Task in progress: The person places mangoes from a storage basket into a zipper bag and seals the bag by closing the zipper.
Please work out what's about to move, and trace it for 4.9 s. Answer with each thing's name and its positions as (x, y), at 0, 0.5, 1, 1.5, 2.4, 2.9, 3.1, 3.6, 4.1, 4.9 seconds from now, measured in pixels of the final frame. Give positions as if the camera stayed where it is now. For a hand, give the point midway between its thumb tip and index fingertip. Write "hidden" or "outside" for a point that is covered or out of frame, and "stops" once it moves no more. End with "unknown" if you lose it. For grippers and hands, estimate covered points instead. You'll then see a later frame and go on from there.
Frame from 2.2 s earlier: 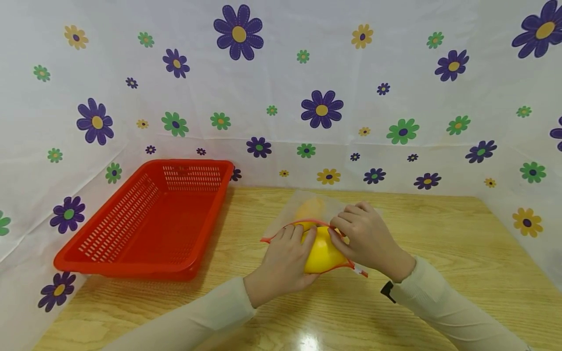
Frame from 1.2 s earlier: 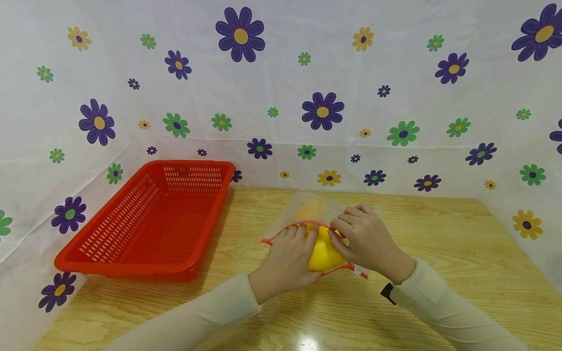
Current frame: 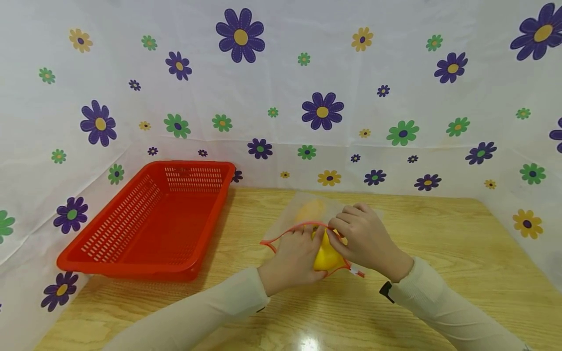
large yellow mango: (321, 248) (322, 248) (322, 247) (323, 247) (325, 244) (325, 242) (325, 242) (327, 240) (329, 238) (331, 237)

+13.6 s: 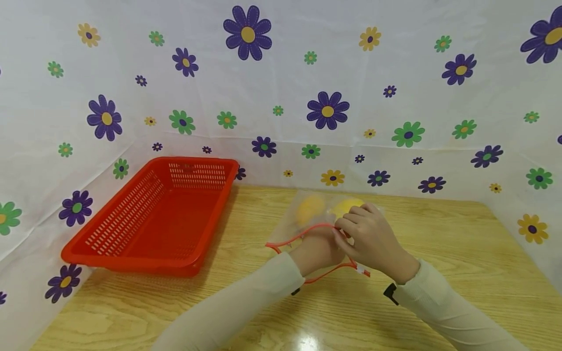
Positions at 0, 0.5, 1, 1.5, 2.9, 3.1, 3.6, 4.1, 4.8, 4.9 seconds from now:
left hand: (326, 241) (326, 246) (325, 244) (324, 249) (282, 251) (278, 249) (277, 243) (275, 237) (271, 231) (271, 230)
right hand: (325, 228) (325, 228) (325, 227) (327, 226) (340, 224) (341, 224) (342, 224) (344, 226) (349, 236) (349, 238)

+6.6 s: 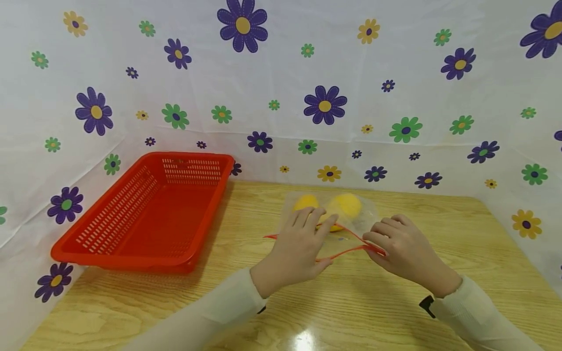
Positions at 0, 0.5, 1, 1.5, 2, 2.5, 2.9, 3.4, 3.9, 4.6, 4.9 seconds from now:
left hand: (322, 235) (329, 234) (318, 230) (311, 225) (306, 237) (319, 246) (349, 241) (356, 239) (356, 241) (353, 239) (349, 238)
right hand: (349, 239) (350, 237) (356, 238) (364, 241) (367, 238) (365, 241) (363, 240) (364, 239) (364, 242) stops

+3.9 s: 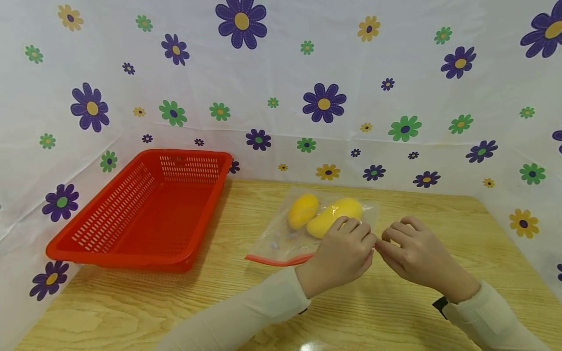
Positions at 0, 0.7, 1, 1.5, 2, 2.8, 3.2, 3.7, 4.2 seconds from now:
left hand: (355, 240) (351, 238) (348, 237) (346, 239) (348, 241) (341, 242) (339, 240) (334, 240) (328, 240)

